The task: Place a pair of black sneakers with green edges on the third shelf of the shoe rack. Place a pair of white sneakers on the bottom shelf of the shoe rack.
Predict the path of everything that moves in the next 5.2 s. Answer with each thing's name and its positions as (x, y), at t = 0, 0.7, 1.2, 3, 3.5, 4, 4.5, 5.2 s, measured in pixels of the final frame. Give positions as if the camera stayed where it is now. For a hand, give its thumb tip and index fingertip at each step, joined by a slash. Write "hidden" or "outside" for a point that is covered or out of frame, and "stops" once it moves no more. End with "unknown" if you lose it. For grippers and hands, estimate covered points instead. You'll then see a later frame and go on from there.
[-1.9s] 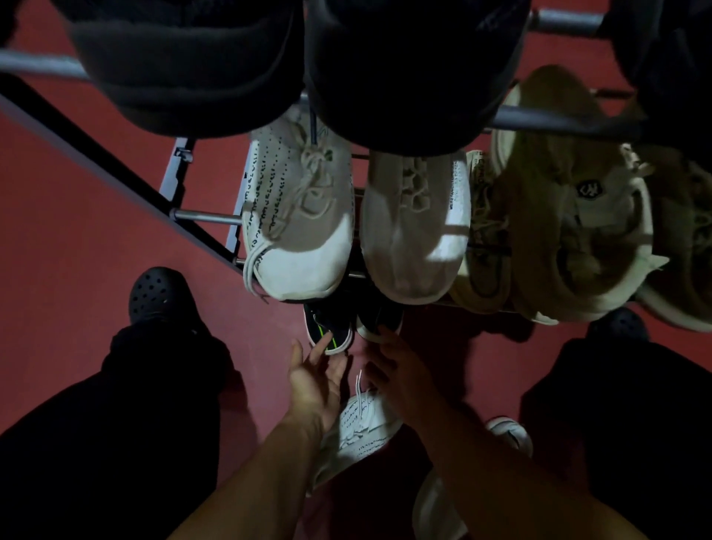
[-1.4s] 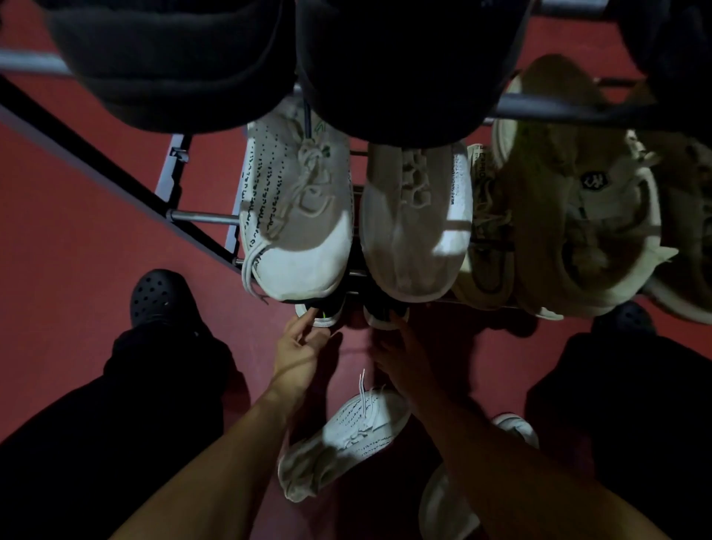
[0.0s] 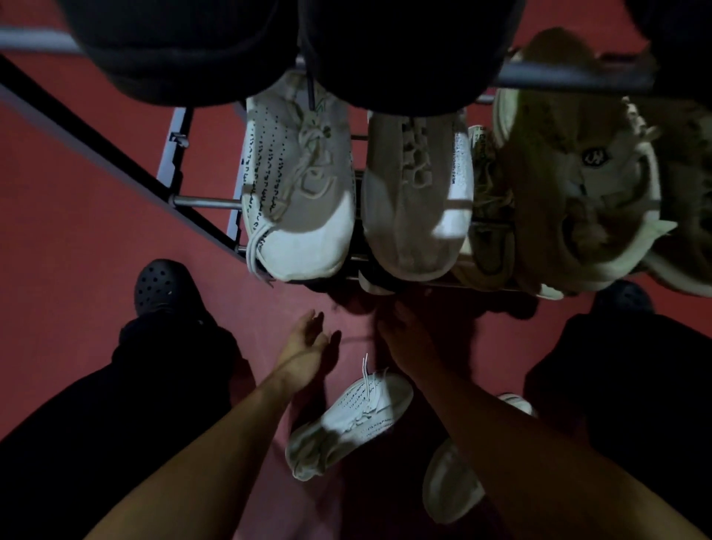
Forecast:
white perforated sneaker with loose laces: (349, 423) (372, 428) (374, 418) outside (624, 527) (597, 496) outside outside
white knit sneaker: (473, 462) (473, 462) (473, 462) hidden hidden (462, 433) (428, 442) (417, 453)
left hand: (327, 333)/(314, 311) (345, 441)/(336, 435) (359, 409)/(336, 395) (540, 498)/(534, 471) unknown
right hand: (380, 319)/(393, 300) (433, 446)/(444, 409) (395, 438)/(412, 398) unknown

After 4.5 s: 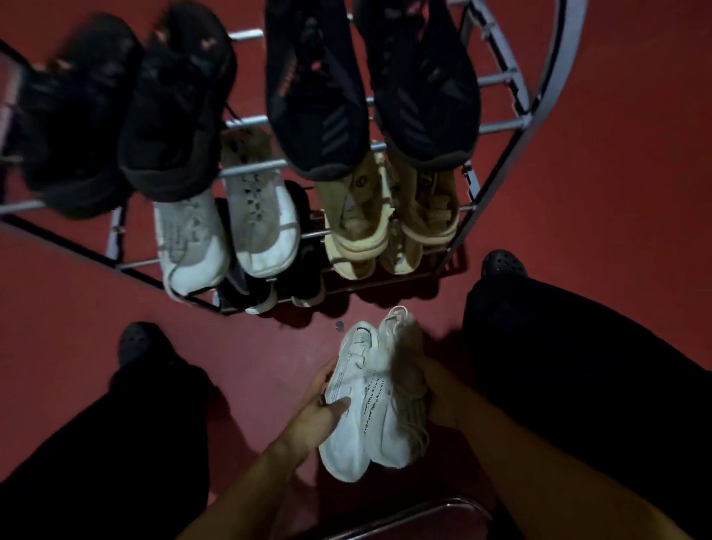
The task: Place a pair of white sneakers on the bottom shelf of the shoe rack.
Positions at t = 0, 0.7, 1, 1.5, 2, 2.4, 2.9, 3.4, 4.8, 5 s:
white perforated sneaker with loose laces: (398, 390) (376, 393) (373, 403) (359, 402) (384, 395) (394, 345) (399, 300) (398, 298) (387, 299) (386, 299)
white knit sneaker: (348, 403) (316, 405) (308, 413) (295, 413) (319, 403) (344, 352) (354, 309) (353, 309) (352, 296) (349, 296)
left hand: (349, 399)/(343, 363) (313, 437)/(307, 411) (300, 451)/(293, 415) (290, 452)/(289, 422) (312, 431)/(319, 411) (330, 369)/(336, 361) (339, 303)/(345, 303) (334, 311)/(355, 313) (356, 321)/(344, 294) (362, 323)/(353, 294)
right hand: (397, 362)/(384, 368) (369, 438)/(362, 403) (374, 452)/(364, 412) (355, 464)/(364, 412) (381, 463)/(378, 435) (398, 396)/(397, 371) (404, 320)/(402, 298) (409, 308)/(397, 305) (385, 308)/(387, 293) (376, 316)/(385, 295)

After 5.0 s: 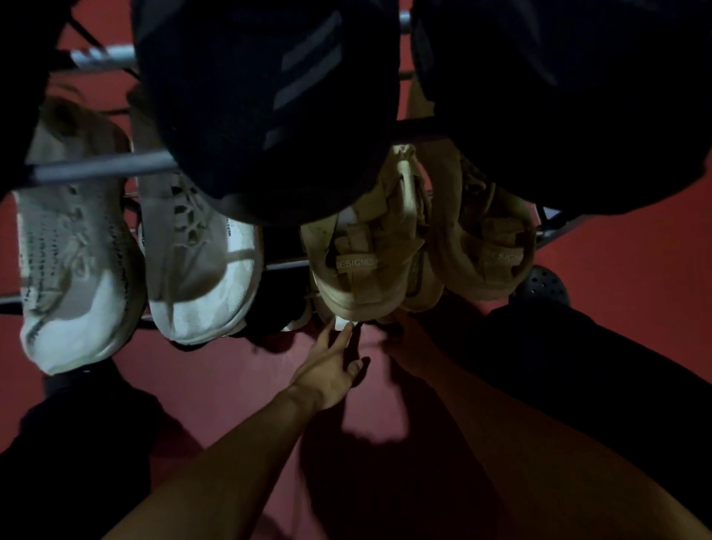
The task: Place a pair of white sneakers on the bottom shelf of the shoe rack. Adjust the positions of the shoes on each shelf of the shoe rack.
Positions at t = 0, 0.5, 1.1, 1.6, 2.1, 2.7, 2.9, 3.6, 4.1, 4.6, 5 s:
black shoe with red tabs: (269, 83) (269, 83) (269, 83) (269, 83) (269, 83) outside outside (262, 18) outside outside outside
black shoe with red tabs: (562, 83) (562, 83) (562, 83) (562, 83) (562, 83) (562, 83) (562, 83) (562, 83) (562, 83) (562, 83) outside
left hand: (358, 359)/(348, 317) (361, 369)/(349, 316) (310, 406)/(295, 356) outside/(131, 447) outside unknown
right hand: (376, 347)/(388, 314) (386, 343)/(396, 320) (368, 382)/(380, 335) outside/(329, 411) outside/(264, 379) unknown

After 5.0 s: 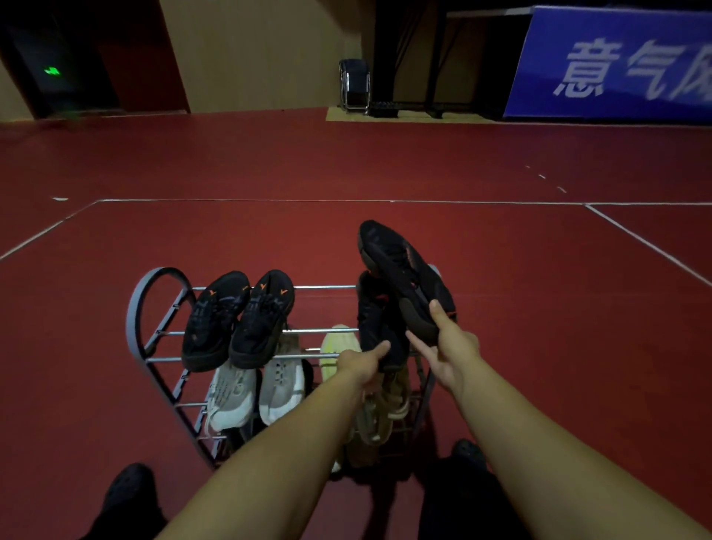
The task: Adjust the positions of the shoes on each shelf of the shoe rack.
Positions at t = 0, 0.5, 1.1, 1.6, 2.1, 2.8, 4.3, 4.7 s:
black shoe with red tabs: (405, 281) (395, 273) (382, 322) (393, 307) (387, 307) (386, 310) stops
black shoe with red tabs: (382, 320) (341, 315) (339, 350) (349, 322) (337, 304) (343, 315) stops
left hand: (390, 345)/(377, 363) (288, 302)/(289, 293) (281, 289)/(295, 309) (360, 351)/(353, 338) (331, 317)/(325, 317) (334, 334)/(328, 334) (229, 413)/(221, 405) (251, 372)/(248, 378)
right hand: (426, 305)/(426, 317) (421, 305)/(424, 306) (406, 326)/(405, 343) (416, 329)/(414, 349) (391, 319)/(406, 348) (391, 334)/(410, 335) (270, 409)/(285, 385) (259, 378)/(278, 381)

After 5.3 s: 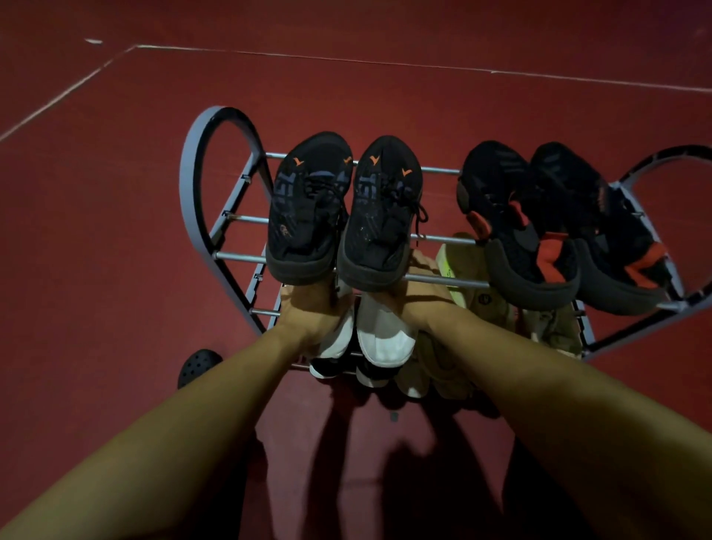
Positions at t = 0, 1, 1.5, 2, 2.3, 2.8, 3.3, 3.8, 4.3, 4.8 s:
white perforated lace-up sneaker: (332, 321) (280, 383) (279, 376) (321, 358) (314, 383) (335, 388) (361, 384) (397, 356) (394, 380) (395, 331)
white lace-up sneaker with side label: (385, 325) (352, 400) (342, 433) (370, 438) (374, 451) (387, 479) (386, 459) (348, 396) (331, 383) (337, 338)
left hand: (348, 292)/(335, 283) (328, 364)/(319, 341) (375, 438)/(341, 362) (361, 421)/(349, 383) (362, 425)/(347, 413) (378, 451)/(364, 431) (340, 390)/(319, 345) (343, 392)/(337, 380) (319, 357)/(328, 359) (312, 296)/(314, 299)
right hand: (381, 304)/(389, 303) (347, 361)/(341, 335) (385, 328)/(346, 362) (414, 357)/(369, 382) (397, 382)/(392, 410) (420, 448)/(438, 457) (419, 412)/(441, 452) (391, 392)/(397, 408) (388, 390)/(401, 371) (402, 336)/(415, 318)

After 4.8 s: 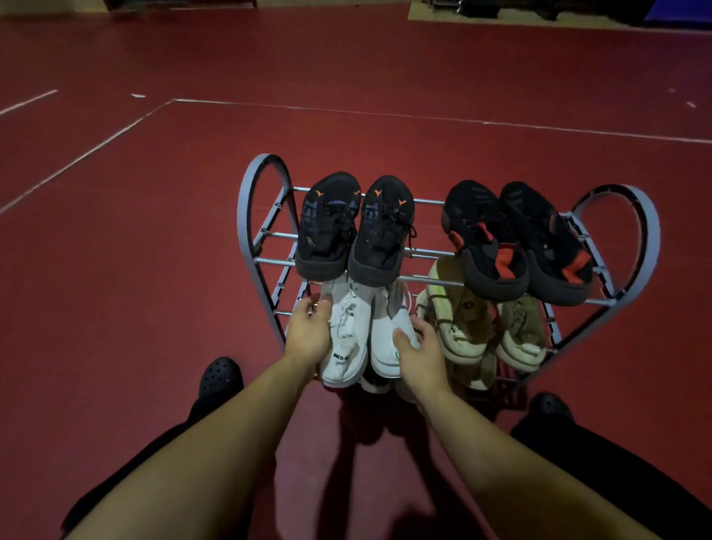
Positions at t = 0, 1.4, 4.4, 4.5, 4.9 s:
white perforated lace-up sneaker: (393, 325) (389, 306) stops
white lace-up sneaker with side label: (346, 331) (345, 306) stops
black sneaker with grey mesh: (390, 304) (390, 304) hidden (374, 375) (372, 402)
black sneaker with grey mesh: (334, 300) (334, 300) hidden (340, 367) (330, 354)
left hand: (327, 295)/(328, 299) (345, 348)/(324, 308) unknown

